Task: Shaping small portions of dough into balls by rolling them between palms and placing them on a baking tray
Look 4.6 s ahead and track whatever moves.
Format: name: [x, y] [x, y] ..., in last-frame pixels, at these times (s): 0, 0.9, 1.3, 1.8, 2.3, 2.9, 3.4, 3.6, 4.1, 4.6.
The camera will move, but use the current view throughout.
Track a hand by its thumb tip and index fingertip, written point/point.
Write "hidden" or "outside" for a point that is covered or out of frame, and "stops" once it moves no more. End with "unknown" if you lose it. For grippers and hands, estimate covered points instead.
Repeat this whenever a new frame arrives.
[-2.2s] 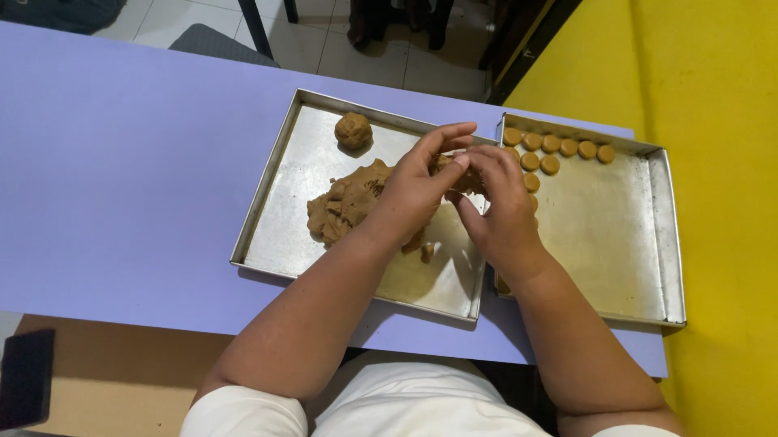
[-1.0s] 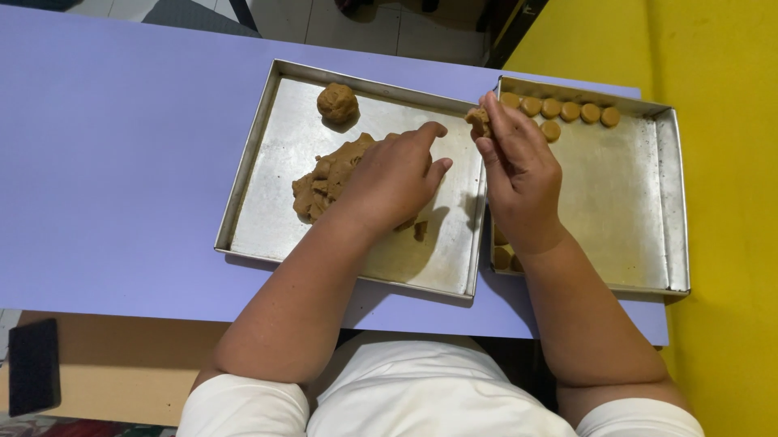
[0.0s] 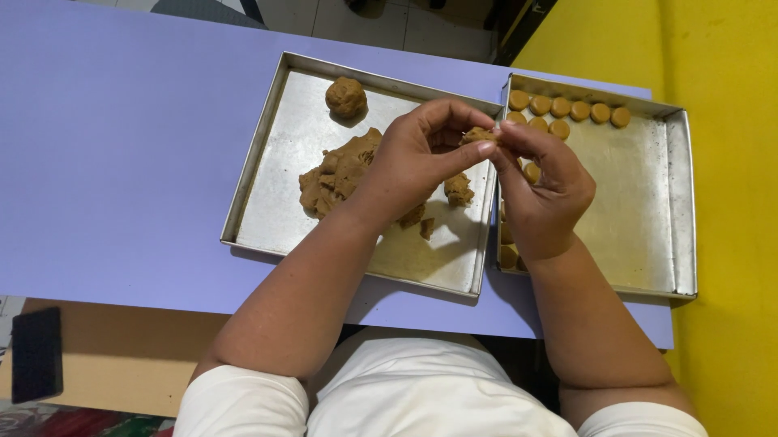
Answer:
small brown dough portion: [479, 136] [467, 105] hidden hidden hidden hidden hidden hidden hidden hidden
left hand: [496, 148]/[493, 124] [455, 105]/[470, 81] [483, 140]/[491, 113] [367, 75]/[472, 46] [335, 72]/[420, 23] [397, 83]/[486, 67] [415, 81]/[499, 80] [348, 71]/[430, 32] [387, 79]/[464, 55] [398, 82]/[479, 62]
right hand: [489, 144]/[503, 126] [468, 161]/[475, 153] [477, 152]/[489, 126] [429, 197]/[433, 148] [422, 227]/[412, 173] [405, 232]/[395, 185] [426, 198]/[427, 146] [421, 227]/[408, 187] [411, 243]/[397, 194] [400, 244]/[394, 190]

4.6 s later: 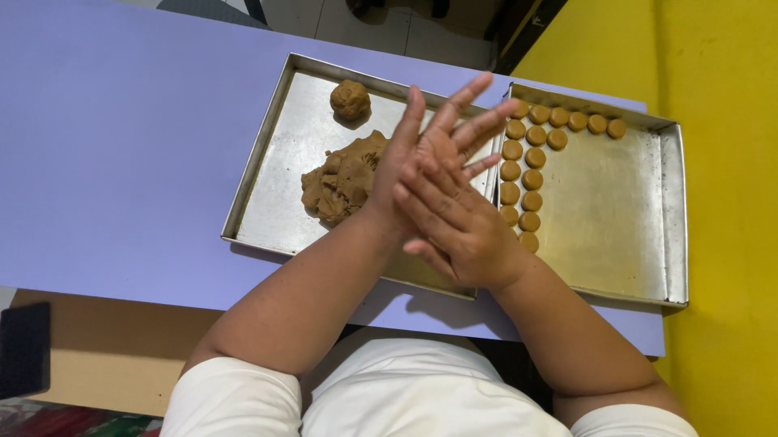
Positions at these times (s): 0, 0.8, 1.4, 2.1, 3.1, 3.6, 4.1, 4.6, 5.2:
left hand: [407, 89]/[486, 72] [386, 83]/[462, 55] [408, 87]/[488, 71] [408, 87]/[476, 68] [387, 84]/[468, 56] [364, 80]/[440, 42] [376, 80]/[453, 48] [407, 92]/[480, 72] [387, 82]/[463, 55]
right hand: [404, 247]/[400, 194] [410, 259]/[395, 209] [431, 208]/[439, 147] [407, 251]/[397, 201] [442, 198]/[448, 141] [443, 209]/[438, 158] [426, 252]/[409, 200] [410, 249]/[401, 198] [446, 197]/[448, 143]

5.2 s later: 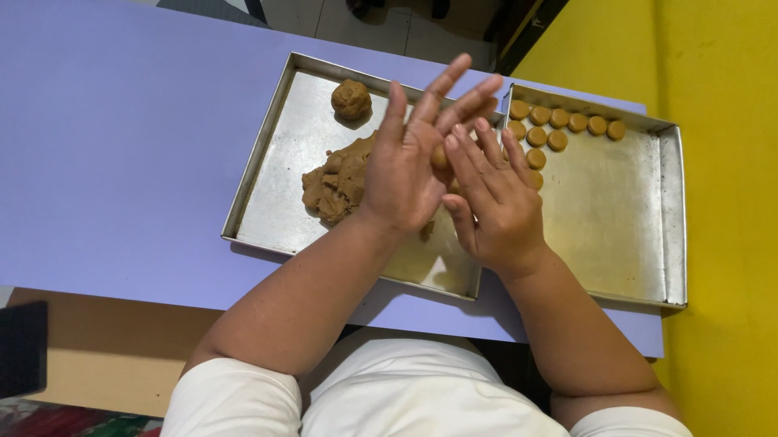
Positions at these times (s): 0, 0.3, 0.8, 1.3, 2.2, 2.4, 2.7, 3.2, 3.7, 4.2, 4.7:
small brown dough portion: [440, 157] [439, 157] [438, 159] [429, 165] [424, 163] [422, 166] [424, 168] [425, 170] [429, 170] stops
left hand: [390, 82]/[466, 55] [430, 95]/[505, 87] [403, 86]/[474, 63] [380, 79]/[451, 49] [387, 80]/[461, 55] [391, 80]/[467, 54] [397, 81]/[475, 52] [391, 81]/[478, 54] stops
right hand: [449, 197]/[450, 144] [422, 226]/[424, 168] [442, 199]/[449, 144] [451, 214]/[438, 163] [456, 207]/[449, 153] [437, 211]/[429, 161] [434, 209]/[424, 163] [441, 207]/[431, 161] [437, 210]/[422, 165] [444, 206]/[425, 160] [441, 217]/[418, 172]

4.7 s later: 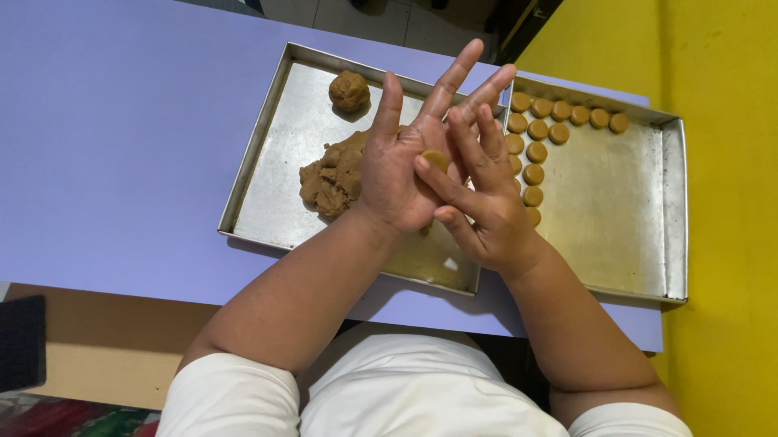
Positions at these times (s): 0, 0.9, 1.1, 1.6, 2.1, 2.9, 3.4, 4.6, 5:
small brown dough portion: [433, 164] [431, 166] [431, 165] [442, 176] [445, 185] [668, 126] [769, 92] [641, 129] [639, 128]
left hand: [388, 74]/[479, 46] [385, 73]/[478, 45] [382, 71]/[476, 39] [395, 81]/[489, 47] [410, 89]/[490, 53] [395, 86]/[470, 47] stops
right hand: [440, 210]/[418, 164] [449, 218]/[430, 165] [473, 184]/[467, 140] [455, 185]/[455, 162] [442, 193]/[453, 177] [674, 131]/[703, 105] [771, 93]/[766, 86] [643, 124]/[653, 123] [647, 124]/[645, 122]

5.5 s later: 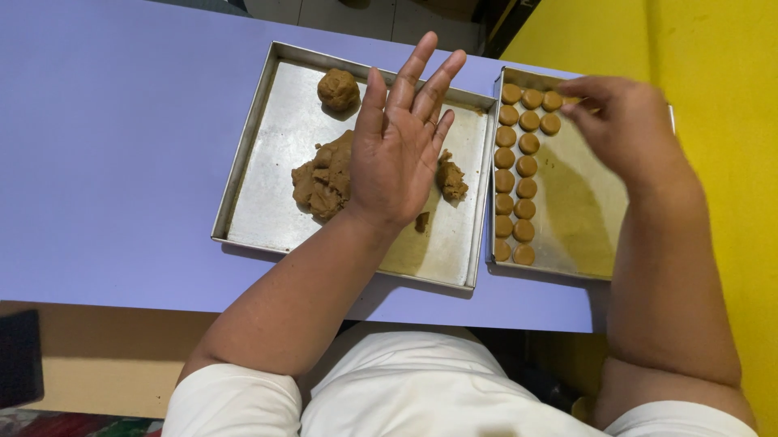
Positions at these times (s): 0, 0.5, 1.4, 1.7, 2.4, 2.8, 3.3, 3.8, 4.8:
rough brown dough chunk: [452, 181] hidden hidden [484, 132] [477, 133] [477, 135] [477, 130] [459, 123] hidden
left hand: [373, 76]/[433, 35] [381, 76]/[440, 38] [489, 131]/[500, 106] [494, 135]/[500, 102] [485, 129]/[495, 115] [477, 121]/[486, 108] [493, 139]/[498, 110] [466, 116]/[470, 105] [389, 82]/[473, 58]
right hand: [562, 110]/[561, 89] [439, 187]/[433, 178] [486, 149]/[480, 133] [493, 140]/[492, 108] [487, 147]/[487, 132] [467, 155]/[483, 120] [487, 147]/[497, 131] [526, 124]/[530, 105] [411, 222]/[399, 167]

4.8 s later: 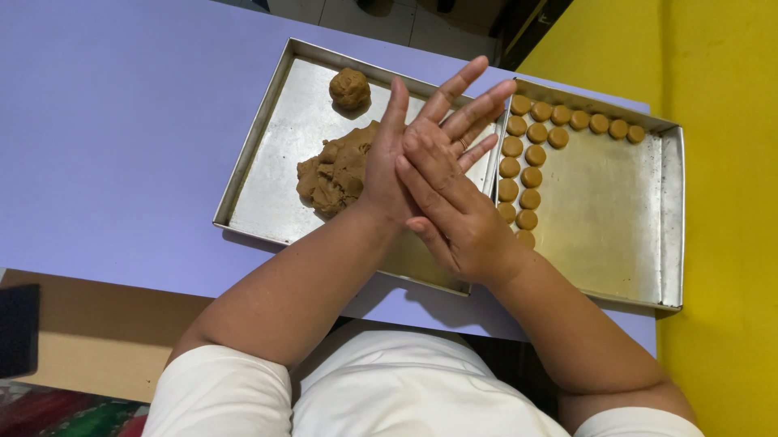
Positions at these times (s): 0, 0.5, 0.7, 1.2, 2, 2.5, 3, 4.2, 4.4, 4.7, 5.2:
left hand: [398, 81]/[482, 63] [402, 82]/[489, 69] [378, 73]/[472, 47] [364, 71]/[453, 38] [390, 78]/[483, 59] [383, 76]/[466, 50] [371, 74]/[452, 40] [425, 93]/[500, 86] [368, 75]/[448, 43] [424, 90]/[503, 87] [414, 84]/[491, 74]
right hand: [410, 221]/[401, 165] [409, 231]/[401, 184] [443, 194]/[446, 142] [439, 205]/[433, 160] [445, 195]/[448, 138] [442, 198]/[445, 147] [439, 206]/[441, 152] [425, 215]/[431, 154] [444, 207]/[441, 157] [431, 206]/[438, 150] [440, 195]/[448, 141]

